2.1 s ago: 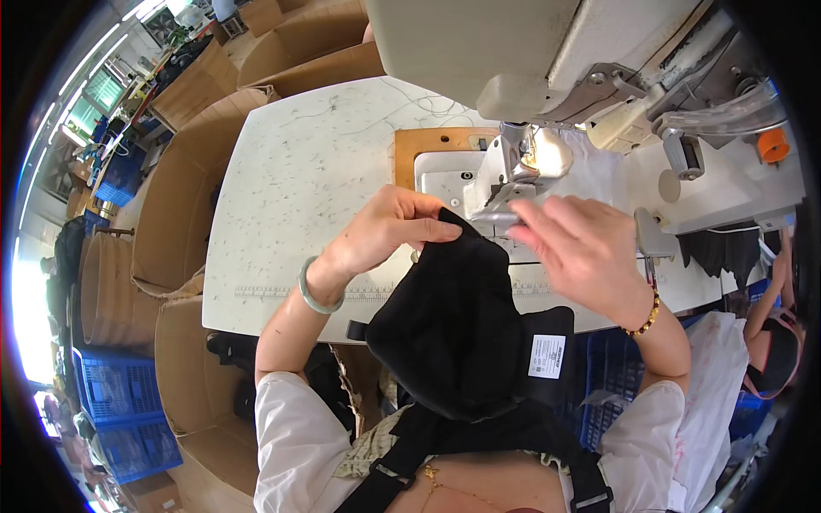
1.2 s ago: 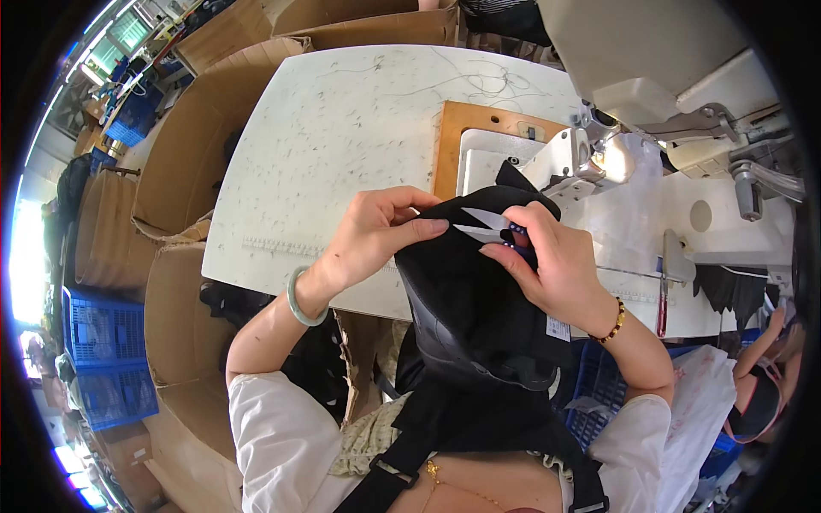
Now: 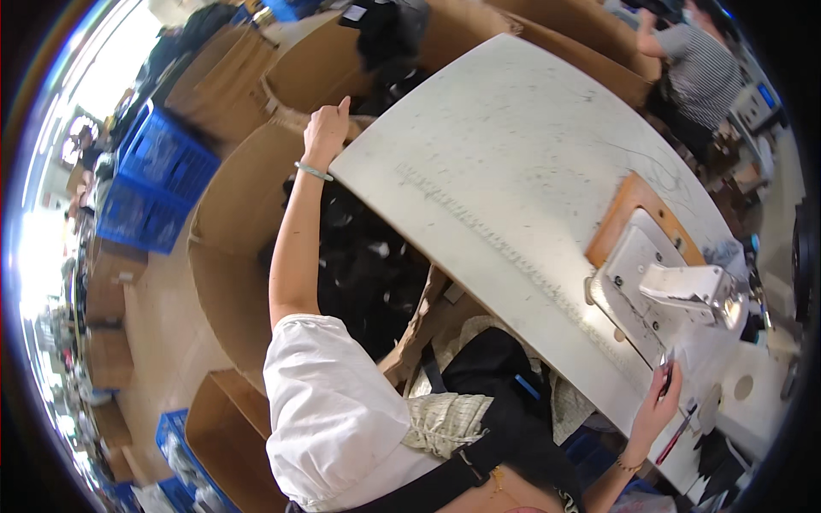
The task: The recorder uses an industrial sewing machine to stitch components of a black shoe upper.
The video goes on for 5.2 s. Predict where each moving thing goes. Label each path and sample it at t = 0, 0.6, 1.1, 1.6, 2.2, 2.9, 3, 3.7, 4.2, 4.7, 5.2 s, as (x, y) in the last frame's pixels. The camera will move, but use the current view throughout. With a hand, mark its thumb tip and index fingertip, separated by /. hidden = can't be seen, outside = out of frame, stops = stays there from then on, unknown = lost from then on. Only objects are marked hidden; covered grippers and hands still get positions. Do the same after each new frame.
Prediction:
black shoe upper with white label: hidden (308, 318) (309, 311) (309, 313) (597, 408) (635, 403) (632, 409) (668, 213) (629, 300) (610, 329) (603, 335)
left hand: (344, 106)/(339, 120) (313, 342)/(313, 347) (325, 322)/(322, 308) (295, 299)/(293, 292) (520, 381)/(556, 353) (602, 347)/(620, 315) (604, 346)/(624, 314) (616, 242)/(666, 179) (593, 215)/(623, 178) (608, 253)/(610, 223) (612, 247)/(607, 223)
right hand: (661, 378)/(671, 364) (523, 313)/(528, 272) (503, 294)/(490, 251) (486, 293)/(467, 250) (555, 424)/(576, 369) (608, 407)/(605, 362) (607, 405)/(597, 366) (654, 223)/(646, 190) (648, 270)/(662, 252) (640, 286)/(652, 262) (592, 389)/(591, 368)

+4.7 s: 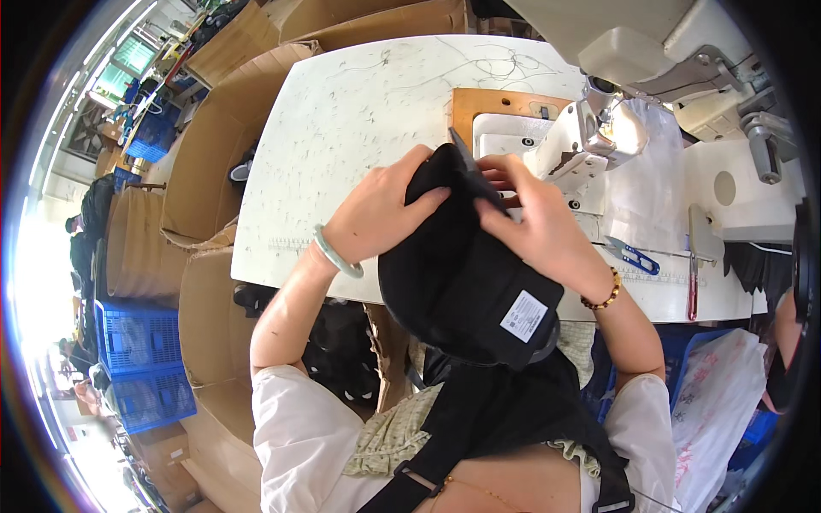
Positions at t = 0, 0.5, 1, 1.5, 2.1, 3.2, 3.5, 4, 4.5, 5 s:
black shoe upper with white label: (462, 269) (472, 277) (480, 302) (520, 301) (531, 309) (509, 282) (505, 275) (505, 273) (430, 86) (528, 113)
left hand: (441, 192)/(430, 163) (443, 182)/(431, 164) (437, 215)/(424, 183) (467, 236)/(443, 203) (488, 254)/(476, 234) (490, 216)/(472, 189) (486, 219)/(479, 197) (474, 227)/(462, 215) (393, 40)/(382, 28) (532, 71)/(536, 47)
right hand: (486, 198)/(490, 163) (540, 313)/(526, 295) (587, 298)/(575, 274) (633, 310)/(623, 283) (551, 299)/(538, 284) (526, 218)/(525, 196) (529, 220)/(530, 198) (520, 216)/(528, 187) (666, 175)/(679, 153) (614, 89)/(624, 60)

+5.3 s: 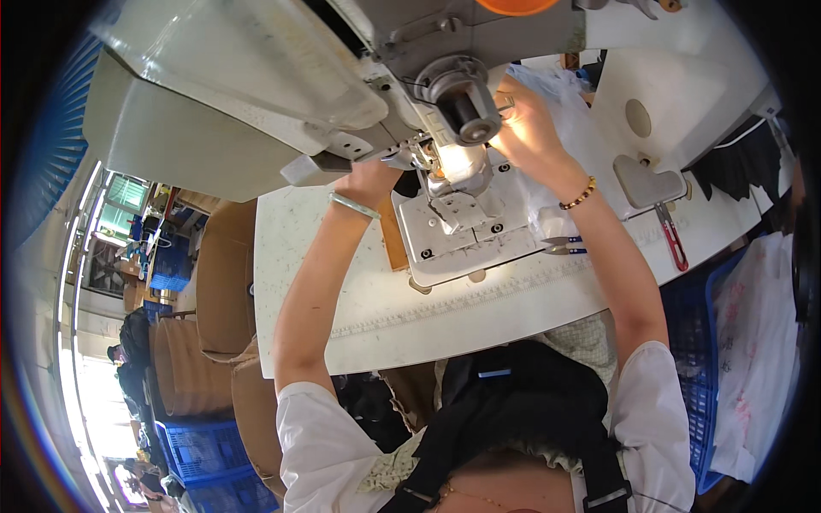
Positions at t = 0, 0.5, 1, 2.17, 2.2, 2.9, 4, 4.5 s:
black shoe upper with white label: (408, 182) (414, 189) (414, 188) (412, 186) (412, 185) (412, 192) (436, 192) (442, 202)
left hand: (405, 136)/(405, 106) (402, 149)/(398, 120) (403, 149)/(394, 134) (408, 137)/(409, 124) (405, 138)/(406, 126) (393, 174)/(397, 156) (399, 207)/(402, 171) (402, 215)/(407, 180)
right hand: (474, 124)/(459, 108) (476, 128)/(455, 126) (482, 137)/(467, 127) (473, 136)/(459, 126) (473, 137)/(460, 127) (488, 154)/(466, 147) (508, 182)/(465, 175) (499, 202)/(477, 185)

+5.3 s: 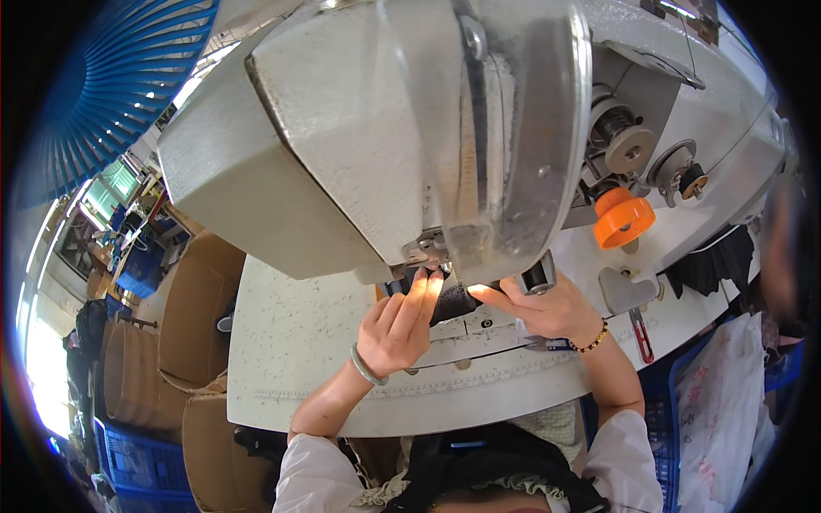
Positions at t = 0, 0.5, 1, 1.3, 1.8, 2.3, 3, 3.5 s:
black shoe upper with white label: (452, 299) (453, 298) (449, 293) (447, 294) (446, 289) (431, 296) (431, 291) (480, 225)
left hand: (406, 305)/(431, 276) (407, 303)/(429, 277) (409, 298)/(426, 271) (410, 302)/(421, 280) (409, 295)/(423, 280) (410, 277)/(416, 268) (412, 272)/(416, 269) (414, 245)/(409, 222)
right hand: (496, 305)/(489, 289) (502, 304)/(484, 287) (500, 302)/(486, 287) (507, 292)/(481, 280) (506, 288)/(487, 276) (515, 271)/(492, 256) (504, 266)/(486, 247) (480, 205)/(471, 174)

